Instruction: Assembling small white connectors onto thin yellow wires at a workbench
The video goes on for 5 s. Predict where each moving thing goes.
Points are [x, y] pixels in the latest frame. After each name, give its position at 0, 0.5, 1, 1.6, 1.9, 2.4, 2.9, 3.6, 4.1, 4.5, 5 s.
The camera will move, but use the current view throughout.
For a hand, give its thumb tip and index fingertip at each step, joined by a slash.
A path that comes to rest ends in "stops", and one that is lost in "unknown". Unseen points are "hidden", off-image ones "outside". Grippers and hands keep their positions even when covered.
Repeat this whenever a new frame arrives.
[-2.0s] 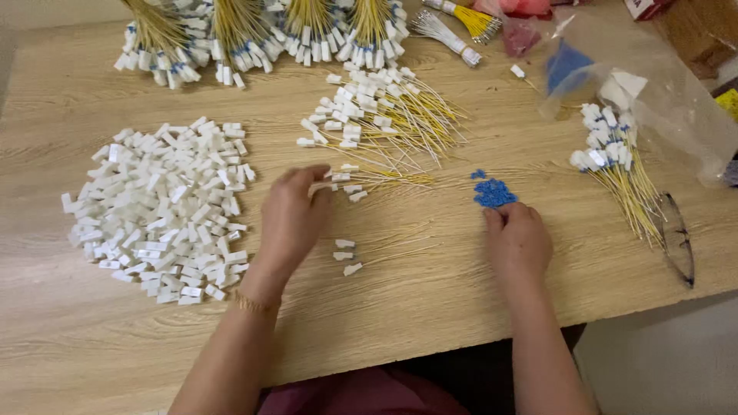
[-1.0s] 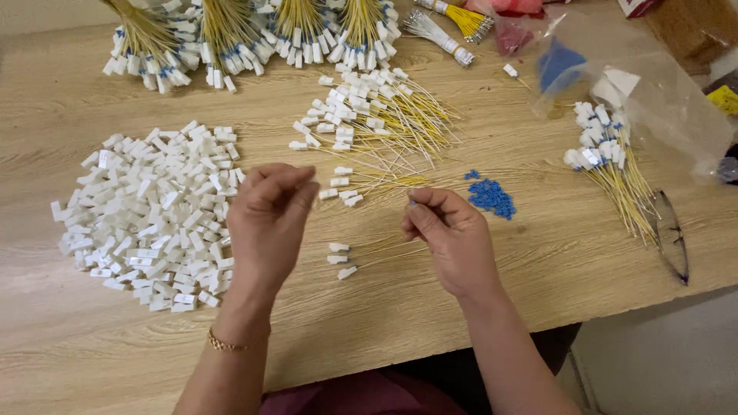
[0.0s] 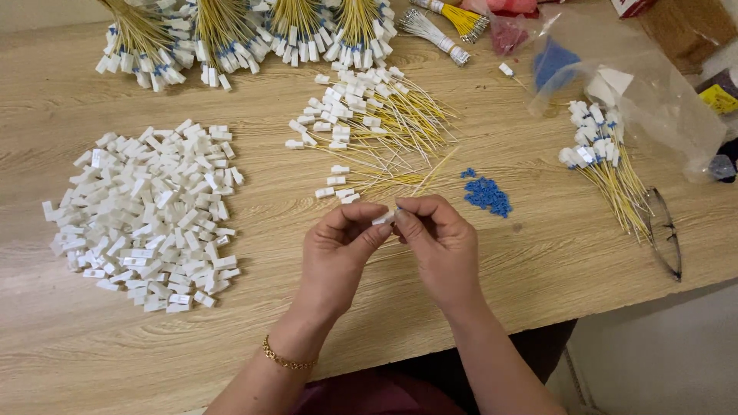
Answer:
white connector with yellow wires: [384, 218] [382, 214] [370, 230] [335, 239] stops
white connector with yellow wires: [340, 169] [340, 169] [340, 169] [339, 168] [347, 170] [348, 179] [349, 191] [393, 216] [390, 215] stops
small blue clip: [391, 210] [390, 213] [377, 230] [343, 237] [343, 237] [343, 237] [343, 237] hidden hidden hidden hidden
left hand: [393, 226]/[381, 208] [384, 220]/[373, 208] [375, 237]/[373, 219] [344, 178]/[341, 162] [348, 176]/[348, 164] [347, 175]/[350, 161] [339, 193]/[349, 178] [390, 226]/[390, 205] [393, 225]/[386, 198] [380, 221]/[375, 196] [384, 220]/[382, 193]
right hand: [397, 213]/[398, 204] [395, 217]/[390, 201] [422, 228]/[422, 217] [467, 199]/[473, 194] [472, 205]/[475, 191] [465, 198]/[469, 197] [439, 201]/[445, 198] [399, 213]/[399, 203] [408, 210]/[405, 201] [397, 218]/[394, 202] [398, 225]/[396, 201]

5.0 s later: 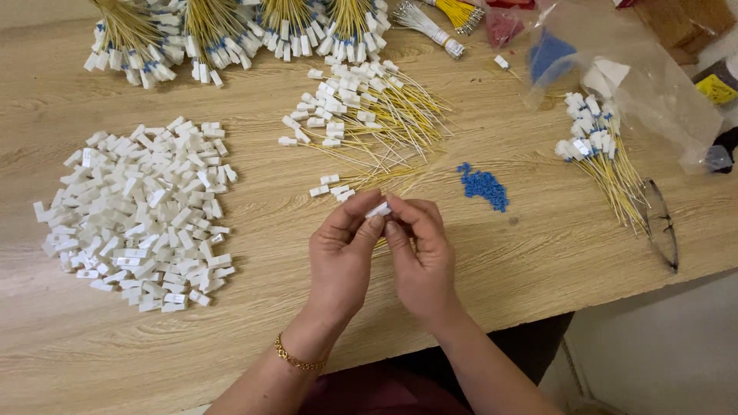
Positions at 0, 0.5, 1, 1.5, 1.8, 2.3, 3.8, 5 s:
white connector with yellow wires: [378, 211] [376, 213] [351, 225] [329, 237] stops
white connector with yellow wires: [329, 179] [329, 179] [329, 179] [329, 179] [332, 178] [329, 183] [379, 208] [374, 220]
small blue clip: [387, 206] [384, 211] [358, 224] [338, 235] [338, 235] [338, 235] hidden hidden
left hand: [378, 217]/[376, 190] [377, 220]/[375, 193] [347, 236]/[351, 226] [325, 196]/[327, 177] [323, 187]/[328, 173] [326, 194]/[330, 182] [377, 214]/[376, 197] [374, 224]/[374, 208]
right hand: [392, 222]/[390, 198] [392, 226]/[387, 199] [481, 212]/[482, 204] [472, 213]/[473, 207] [444, 216]/[449, 211] [427, 206]/[425, 195] [389, 206]/[390, 196] [395, 220]/[389, 209]

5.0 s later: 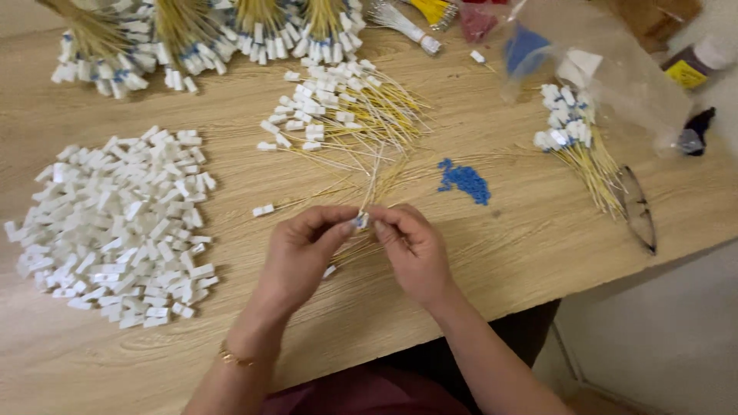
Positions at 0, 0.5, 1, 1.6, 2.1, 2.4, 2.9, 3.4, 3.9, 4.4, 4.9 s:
white connector with yellow wires: [355, 222] hidden hidden [311, 237] [311, 237] hidden hidden hidden hidden hidden hidden
white connector with yellow wires: [263, 210] [263, 210] [263, 210] [260, 215] [301, 214] [335, 212] [363, 215] [363, 214] [357, 230] [344, 285] [344, 285]
small blue clip: hidden hidden hidden [400, 208] [385, 214] [373, 219] [372, 215] [371, 211] [359, 231] hidden hidden
left hand: [355, 227]/[354, 210] [349, 232]/[350, 220] [369, 227]/[356, 210] [267, 220]/[263, 210] [251, 224]/[260, 212] [336, 225]/[339, 198] [358, 218]/[362, 201] [363, 218]/[356, 212] [357, 236]/[352, 228] [363, 235]/[354, 214] [347, 223]/[342, 206]
right hand: [376, 221]/[369, 210] [436, 195]/[442, 190] [427, 194]/[432, 199] [402, 210]/[402, 199] [403, 214]/[399, 208] [374, 220]/[373, 213] [374, 209]/[371, 203] [375, 215]/[370, 203] [381, 227]/[373, 219] [443, 186]/[452, 190] [446, 192]/[454, 193]

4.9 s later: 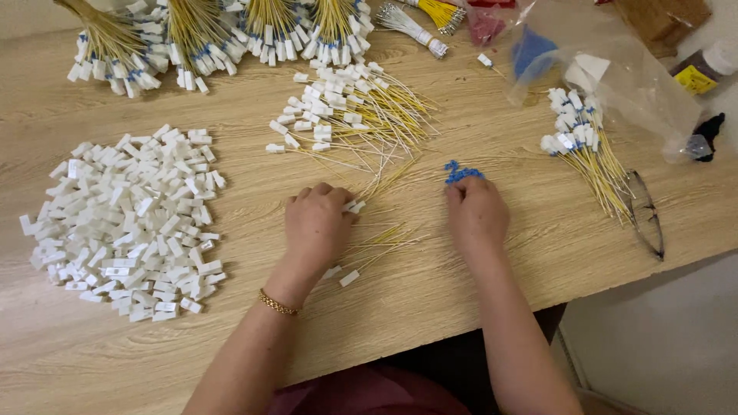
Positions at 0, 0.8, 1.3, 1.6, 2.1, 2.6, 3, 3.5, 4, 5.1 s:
white connector with yellow wires: [349, 205] [354, 195] [373, 203] [376, 203] [386, 206] [382, 207] [383, 208] [377, 209] hidden hidden
small blue clip: hidden hidden [399, 210] [396, 210] [394, 201] [386, 203] [388, 205] [380, 206] hidden hidden
left hand: [352, 219]/[348, 202] [344, 189]/[356, 186] [365, 200]/[378, 193] [368, 201]/[378, 195] [376, 209]/[385, 199] [374, 210]/[382, 199] [372, 209]/[381, 199] [368, 207]/[380, 198] [353, 231]/[352, 221] [362, 209]/[360, 197]
right hand: [451, 189]/[459, 191] [415, 198]/[410, 189] [408, 205]/[400, 206] [401, 212]/[399, 203] [399, 204]/[396, 195] [395, 210]/[390, 198] [394, 210]/[390, 197] [386, 220]/[379, 199] [452, 190]/[457, 181] [445, 192]/[450, 191]

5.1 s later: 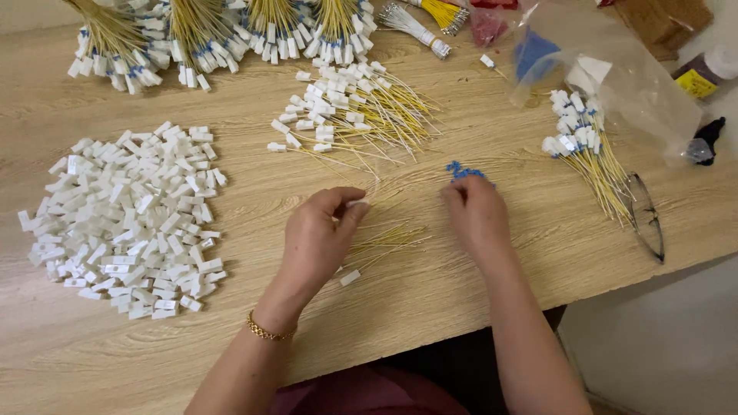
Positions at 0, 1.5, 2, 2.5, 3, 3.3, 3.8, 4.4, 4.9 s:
white connector with yellow wires: [356, 203] [383, 203] [395, 207] [394, 209] [396, 209] [400, 212] [390, 210] [388, 216] [347, 236]
small blue clip: hidden [405, 196] [404, 196] [399, 200] [401, 201] [408, 200] [396, 202] [392, 213] hidden
left hand: [364, 208]/[362, 197] [371, 203]/[378, 192] [398, 218]/[392, 194] [397, 218]/[394, 195] [397, 220]/[395, 198] [401, 221]/[396, 197] [390, 216]/[389, 196] [390, 222]/[392, 203] [341, 215]/[341, 201]
right hand: [447, 193]/[451, 191] [412, 194]/[404, 190] [411, 194]/[405, 195] [410, 198]/[401, 200] [408, 199]/[403, 201] [417, 197]/[410, 201] [403, 201]/[397, 204] [396, 215]/[395, 214] [455, 186]/[467, 187]

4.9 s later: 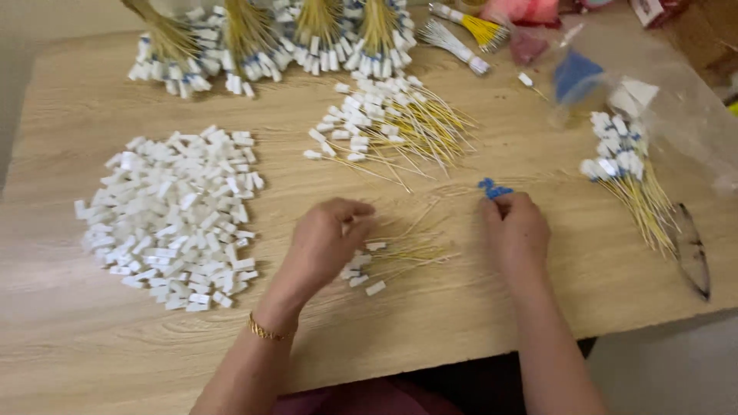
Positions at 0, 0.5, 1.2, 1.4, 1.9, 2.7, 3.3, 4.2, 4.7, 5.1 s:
white connector with yellow wires: [311, 154] [331, 172] [363, 200] [378, 212] [392, 225] [387, 221] [404, 235] [411, 232] [409, 228] [405, 227]
small blue clip: hidden hidden hidden hidden hidden hidden [426, 230] [416, 226] [411, 224] [407, 224]
left hand: [373, 224]/[373, 209] [321, 163]/[324, 158] [356, 206]/[359, 186] [369, 215]/[376, 201] [392, 232]/[393, 213] [380, 227]/[387, 213] [388, 234]/[405, 225] [404, 240]/[418, 221] [401, 232]/[413, 214] [396, 234]/[413, 221]
right hand: [486, 203]/[497, 204] [489, 203]/[496, 199] [492, 214]/[492, 206] [479, 209]/[485, 201] [484, 202]/[488, 201] [467, 213]/[471, 211] [426, 233]/[426, 224] [426, 226]/[422, 227] [417, 238]/[411, 222] [420, 236]/[411, 218]

